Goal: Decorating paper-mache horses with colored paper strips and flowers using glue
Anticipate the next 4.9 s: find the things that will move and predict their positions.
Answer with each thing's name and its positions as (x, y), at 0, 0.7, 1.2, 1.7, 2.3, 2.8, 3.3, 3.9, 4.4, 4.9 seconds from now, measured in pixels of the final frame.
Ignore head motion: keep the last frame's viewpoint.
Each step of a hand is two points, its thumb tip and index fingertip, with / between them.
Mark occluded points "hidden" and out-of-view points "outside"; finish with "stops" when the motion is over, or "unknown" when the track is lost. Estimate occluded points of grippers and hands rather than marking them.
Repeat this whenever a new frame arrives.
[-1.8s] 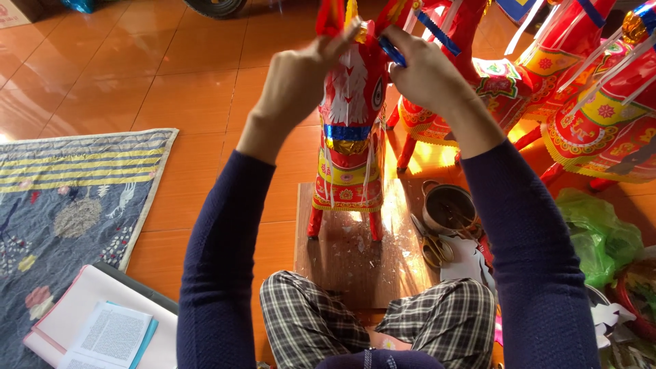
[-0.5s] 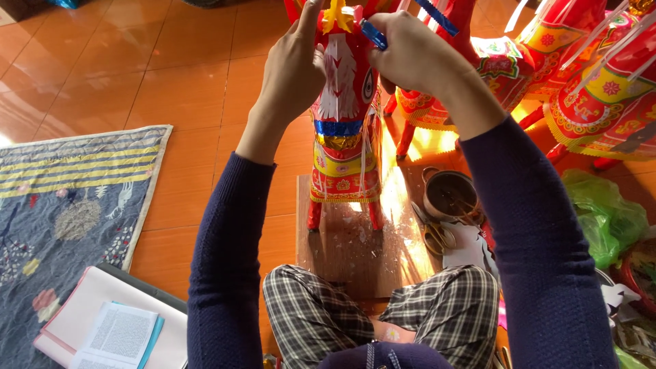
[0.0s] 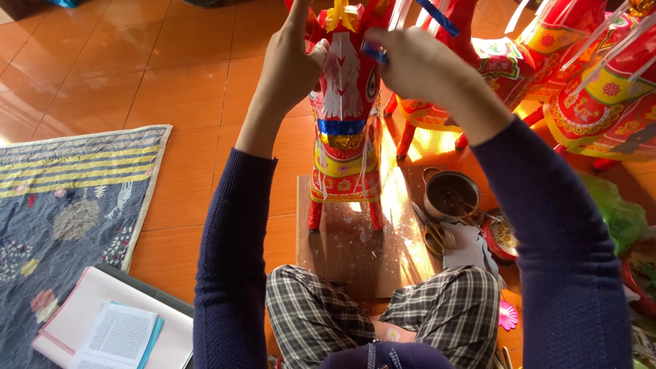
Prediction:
blue foil strip: (374, 53) (374, 53) (382, 49) (376, 50) (458, 138) (510, 317) (525, 332) (527, 351) stops
large pink paper flower: (507, 315) (507, 315) (507, 315) (507, 315) (507, 315) (507, 315) (507, 315) (513, 306) (442, 296) (406, 301)
left hand: (318, 47)/outside (319, 42)/outside (314, 15)/outside (351, 1)/(346, 2) (262, 124)/(247, 107) (367, 292)/(370, 287) (369, 285)/(371, 282) (376, 285)/(379, 282) (441, 312)/(440, 295) (410, 304)/(407, 302)
right hand: (381, 73)/(366, 39) (382, 59)/(367, 31) (388, 58)/(362, 28) (384, 56)/(349, 22) (434, 139)/(437, 133) (502, 323)/(503, 318) (512, 342)/(521, 333) (516, 318)/(518, 320) (433, 298)/(439, 304) (426, 295)/(412, 300)

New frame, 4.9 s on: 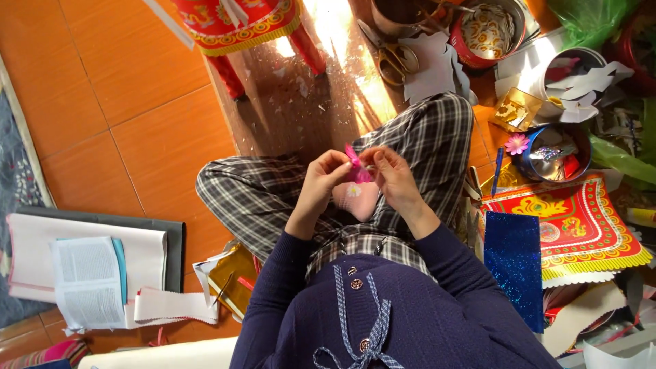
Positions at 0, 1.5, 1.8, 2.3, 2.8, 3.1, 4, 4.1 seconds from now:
large pink paper flower: (355, 162) (356, 159) (351, 154) (322, 128) (323, 142) (327, 135) (289, 125) (291, 127)
large pink paper flower: (361, 174) (359, 170) (367, 166) (483, 151) stops
thin wooden glue stick: (404, 15) (404, 15) (404, 15) (418, 13) (434, 10) (408, 47) (351, 138) (346, 144)
left hand: (358, 165)/(356, 163) (353, 169)/(353, 168) (362, 172)/(359, 162) (318, 150)/(322, 124) (318, 147)/(320, 135) (323, 137)/(320, 135) (289, 137)/(285, 124) (291, 140)/(287, 126)
right hand: (377, 149)/(361, 159) (361, 168)/(358, 155) (358, 161)/(361, 145) (490, 139)/(514, 117) (429, 14)/(427, 12) (404, 50)/(408, 51) (360, 154)/(355, 154) (358, 171)/(348, 160)

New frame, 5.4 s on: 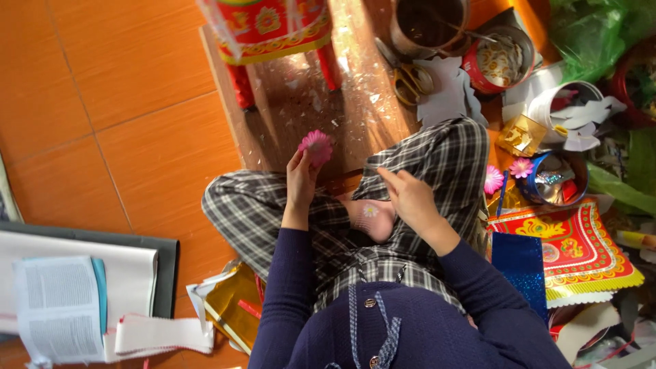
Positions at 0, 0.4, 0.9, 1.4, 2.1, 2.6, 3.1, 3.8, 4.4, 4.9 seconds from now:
large pink paper flower: (316, 148) (322, 149) (321, 153) (319, 153) (321, 155) (319, 154) (318, 153) (329, 160) (357, 185) (376, 191)
small pink paper flower: (521, 167) (521, 167) (511, 166) (501, 165) hidden hidden hidden (493, 146) (358, 194) (372, 192)
thin wooden glue stick: (373, 159) (448, 43) stops
left hand: (307, 148)/(314, 142) (317, 148)/(322, 141) (311, 153)/(315, 147) (309, 152)/(313, 147) (312, 153)/(316, 148) (310, 153)/(314, 147) (308, 152)/(312, 147) (319, 156)/(325, 152) (341, 179)/(351, 170) (366, 195)/(375, 188)
right hand: (387, 184)/(380, 170) (465, 81)/(466, 71) (519, 154)/(519, 160) (507, 166)/(507, 165) (477, 170)/(480, 170) (479, 171)/(482, 172) (476, 172)/(480, 173) (501, 149)/(506, 146) (364, 207)/(370, 204) (366, 197)/(378, 171)

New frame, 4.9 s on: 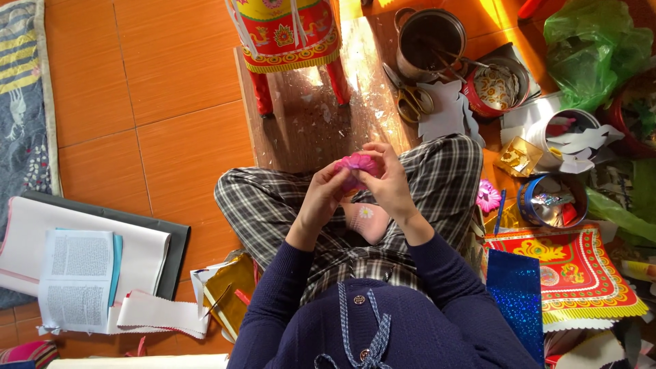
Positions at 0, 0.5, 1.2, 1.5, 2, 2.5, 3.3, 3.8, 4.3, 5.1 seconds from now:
large pink paper flower: (360, 166) (352, 167) (354, 138) (336, 130) (332, 138) (319, 135) (306, 141) (315, 139) (325, 134) outside
small pink paper flower: (356, 167) (353, 166) (354, 138) (337, 129) (332, 137) hidden hidden hidden (325, 136) outside
thin wooden glue stick: (448, 66) (448, 66) (448, 66) (448, 66) (431, 60) (395, 70) (342, 165) (369, 121) hidden hidden
left hand: (349, 167)/(358, 162) (353, 160)/(355, 154) (345, 150)/(337, 129) (336, 136)/(327, 124) (329, 140)/(327, 138) (316, 137)/(315, 132) (293, 150)/(296, 138) (300, 140)/(306, 131) (306, 123)/(317, 122) outside
right hand: (352, 174)/(362, 150) (352, 164)/(357, 151) (350, 141)/(355, 136) (341, 138)/(341, 117) (427, 81)/(430, 64) (408, 97)/(398, 98) (375, 201)/(361, 184) (386, 158)/(372, 141) (356, 108)/(346, 61) outside

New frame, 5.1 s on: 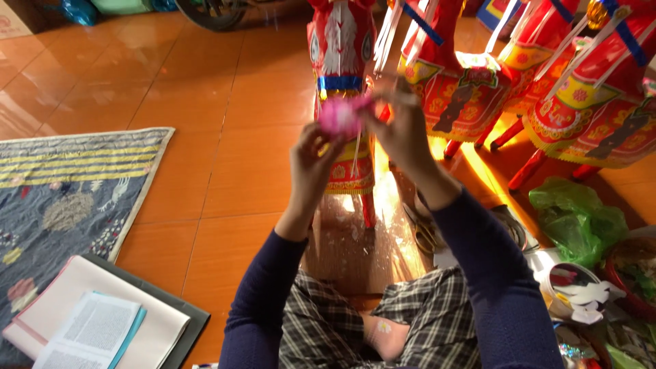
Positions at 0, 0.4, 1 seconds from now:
large pink paper flower: (340, 118) (334, 6) (343, 10)
small pink paper flower: (340, 118) (333, 5) (343, 9)
left hand: (346, 136)/(340, 124) (322, 26)/(292, 2) (342, 8)/outside
right hand: (352, 112)/(359, 111) outside/(354, 9) outside

